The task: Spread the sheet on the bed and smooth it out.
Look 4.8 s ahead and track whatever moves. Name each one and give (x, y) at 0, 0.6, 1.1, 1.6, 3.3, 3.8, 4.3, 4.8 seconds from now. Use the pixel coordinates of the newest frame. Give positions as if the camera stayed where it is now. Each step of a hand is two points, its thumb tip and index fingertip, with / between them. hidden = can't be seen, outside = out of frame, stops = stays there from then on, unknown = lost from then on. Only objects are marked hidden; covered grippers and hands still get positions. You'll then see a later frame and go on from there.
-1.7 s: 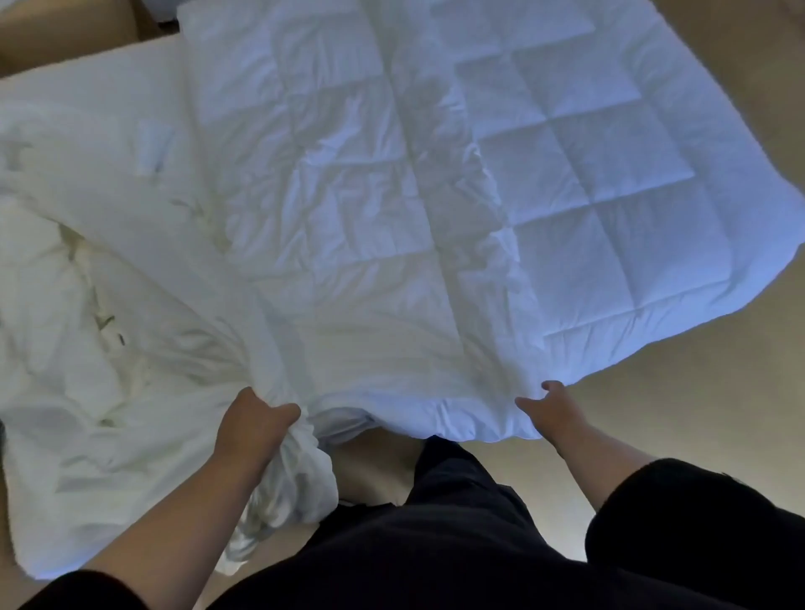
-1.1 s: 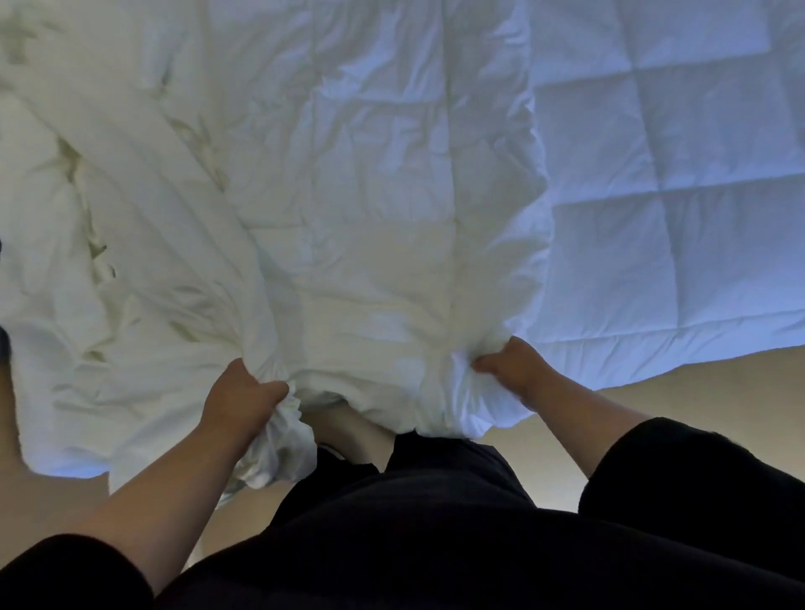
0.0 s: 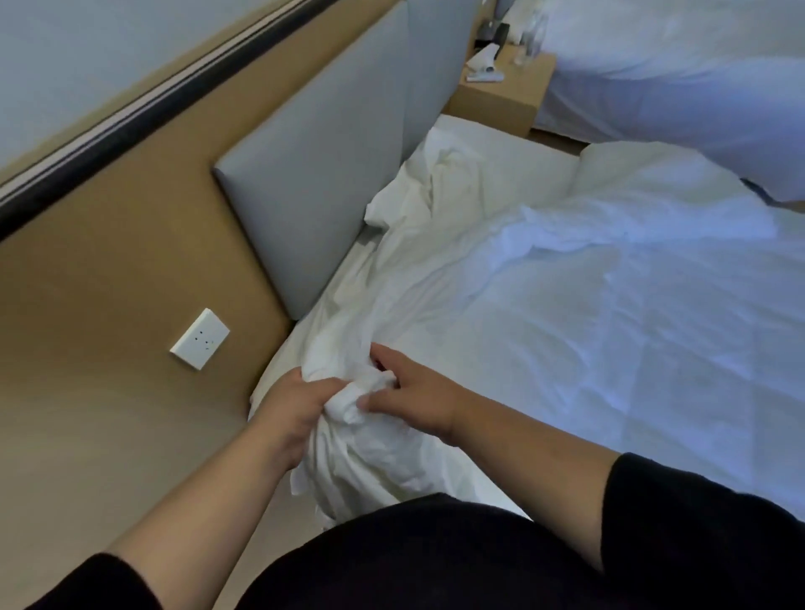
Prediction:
white sheet (duvet cover): (371, 327) (378, 305) (379, 326) (360, 349) hidden (357, 263) (338, 292) (359, 312)
white quilted duvet: (629, 314) (572, 312) (551, 357) (530, 361) hidden (492, 295) (654, 245) (654, 245)
left hand: (357, 388)/(355, 373) (365, 369)/(341, 369) (374, 394)/(360, 412) (384, 454)/(346, 403) unknown
right hand: (354, 397)/(351, 365) (430, 405)/(446, 397) (470, 441)/(517, 436) (472, 444)/(509, 425) unknown

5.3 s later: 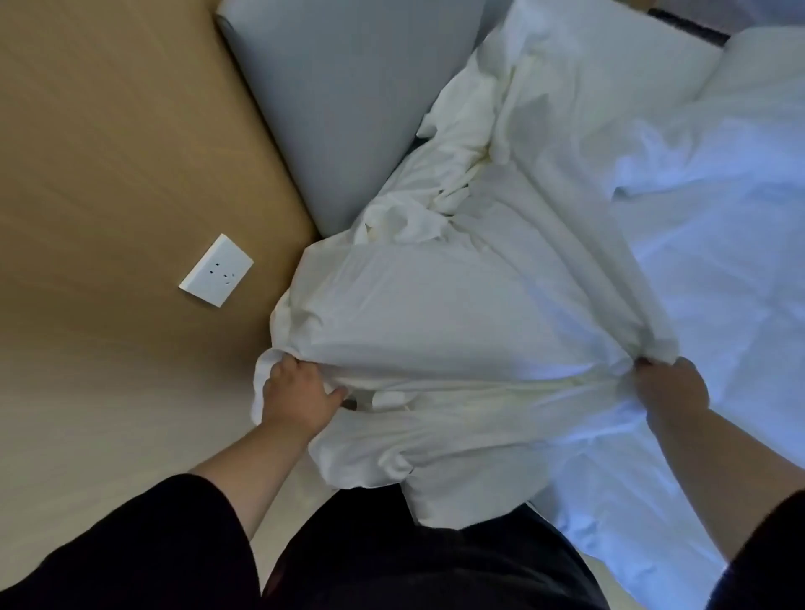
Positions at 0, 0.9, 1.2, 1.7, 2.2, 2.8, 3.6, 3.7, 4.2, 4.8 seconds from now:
white sheet (duvet cover): (453, 314) (616, 326) (660, 254) (630, 197) (494, 146) (515, 93) (551, 117) (543, 116) (559, 131) (525, 124)
left hand: (349, 388)/(310, 358) (412, 126)/(406, 126) (623, 98)/(612, 88) (665, 160)/(643, 156) (370, 204)/(393, 180) outside (479, 122)/(498, 113) (457, 121)/(462, 137) (502, 119)/(463, 132) (486, 146)/(523, 130)
right hand: (643, 368)/(653, 380) outside outside (586, 197)/(591, 169) (594, 154)/(574, 190) (555, 234)/(531, 215) (636, 116)/(597, 146) (664, 109)/(621, 115) (577, 218)/(577, 208) (556, 163)/(535, 161)

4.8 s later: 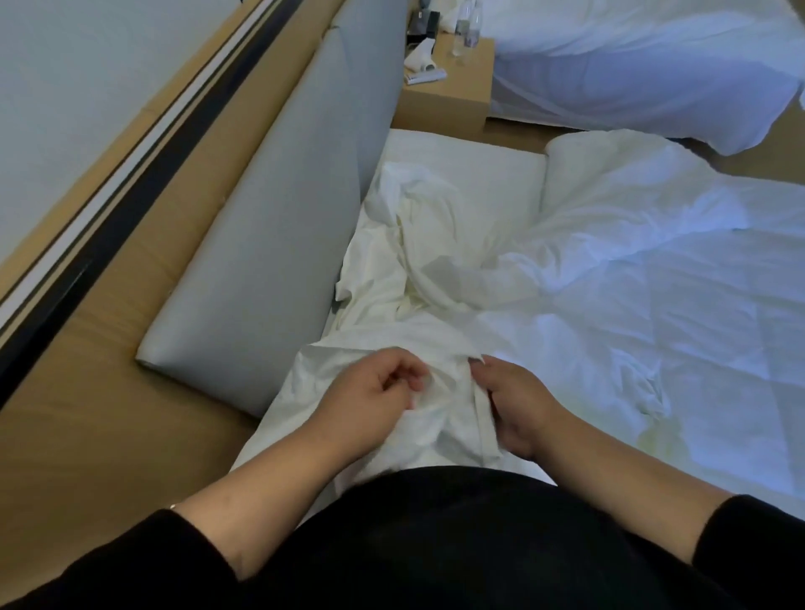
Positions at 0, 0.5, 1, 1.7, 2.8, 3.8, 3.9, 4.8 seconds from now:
white sheet (duvet cover): (428, 352) (429, 356) (424, 367) (426, 349) (425, 356) (424, 366) (424, 365) (475, 380)
left hand: (403, 383)/(428, 378) (369, 362)/(358, 369) (398, 391)/(430, 348) (360, 376)/(351, 364) (411, 424)/(451, 428) (378, 365)/(390, 367) (351, 351)/(379, 354) (352, 311)/(348, 334)
right hand: (461, 365)/(445, 371) (524, 318)/(527, 355) (432, 334)/(423, 334) (561, 264)/(550, 282) (428, 415)/(415, 413) (473, 338)/(451, 354) (444, 403)/(434, 358) (592, 410)/(597, 416)

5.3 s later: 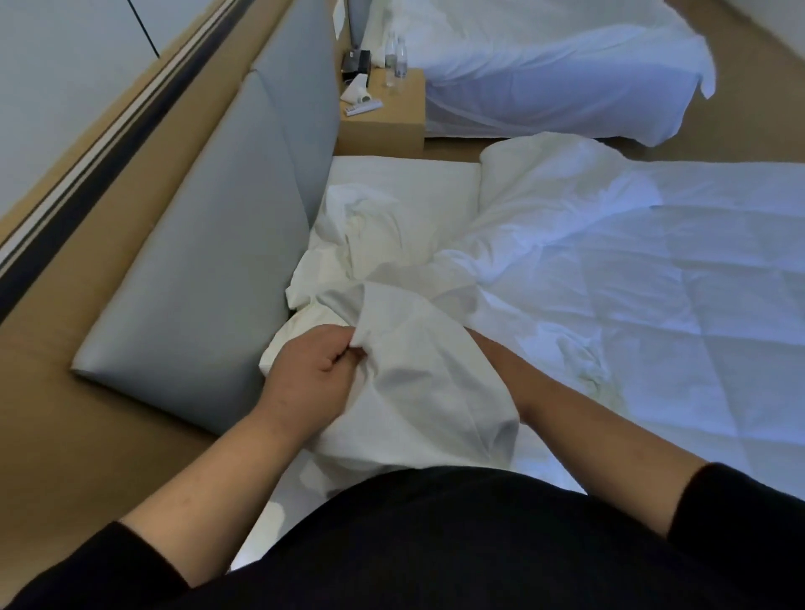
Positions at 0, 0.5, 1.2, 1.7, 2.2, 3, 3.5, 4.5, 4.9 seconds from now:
white sheet (duvet cover): (409, 352) (335, 330) (364, 339) (360, 338) (345, 339) (346, 329) (356, 333) (326, 357) (336, 354)
left hand: (354, 344)/(369, 361) (370, 425)/(387, 414) (321, 368)/(321, 351) (279, 325)/(297, 359) (302, 333)/(329, 339) (328, 392)/(320, 384) (333, 414)/(337, 413) (314, 401)/(328, 391) (291, 389)/(295, 377)
right hand: (426, 373)/(414, 340) (345, 324)/(339, 334) (414, 310)/(416, 333) (419, 328)/(417, 322) (329, 395)/(321, 355) (370, 336)/(361, 340) (363, 397)/(347, 373) (325, 350)/(320, 355) (317, 346)/(305, 342)

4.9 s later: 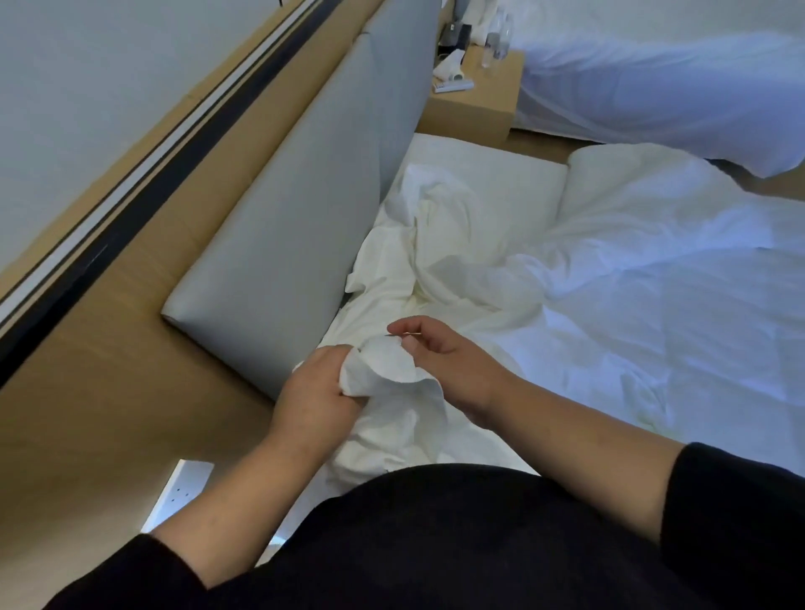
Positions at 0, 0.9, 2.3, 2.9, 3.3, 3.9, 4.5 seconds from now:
white sheet (duvet cover): (415, 352) (432, 346) (470, 393) (464, 406) (493, 436) (527, 477) (464, 405)
left hand: (365, 379)/(366, 365) (386, 334)/(398, 318) (380, 360)/(379, 324) (356, 379)/(369, 320) (381, 392)/(379, 364) (393, 435)/(352, 431) (451, 439)/(404, 419)
right hand: (400, 342)/(386, 333) (503, 326)/(521, 342) (488, 474)/(555, 440) (578, 495)/(567, 484) (586, 581)/(596, 533) (745, 601)/(756, 528) (461, 426)/(478, 389)

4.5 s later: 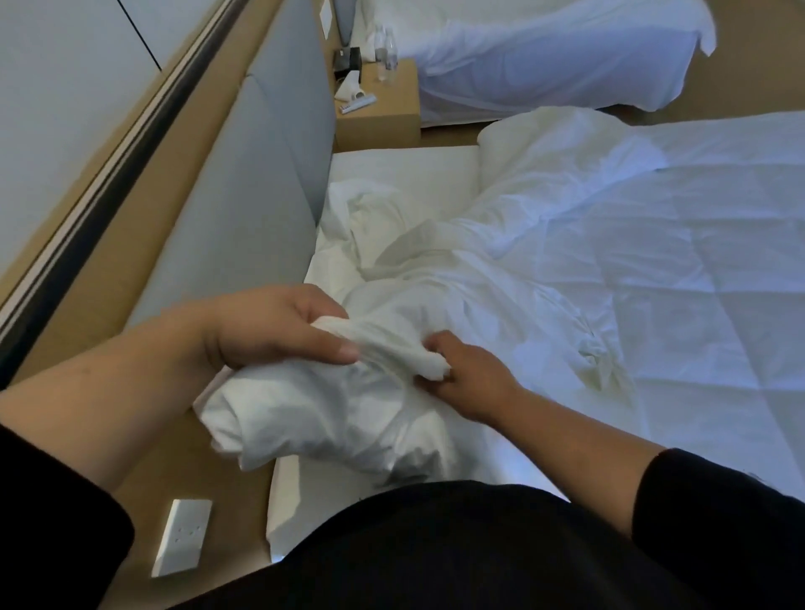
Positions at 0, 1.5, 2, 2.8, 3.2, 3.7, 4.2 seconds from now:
white sheet (duvet cover): (396, 352) (425, 336) (453, 345) (596, 334) (613, 374) (631, 403) (657, 386)
left hand: (355, 357)/(327, 364) (457, 334)/(450, 317) (437, 269)/(416, 261) (559, 335)/(579, 240) (658, 381)/(656, 368) (703, 387)/(670, 370) (675, 320)/(639, 312)
right hand: (413, 381)/(423, 347) (464, 377)/(482, 335) (535, 432)/(550, 435) (772, 374)/(751, 347) (763, 445)/(766, 420) (743, 472)/(735, 476) outside

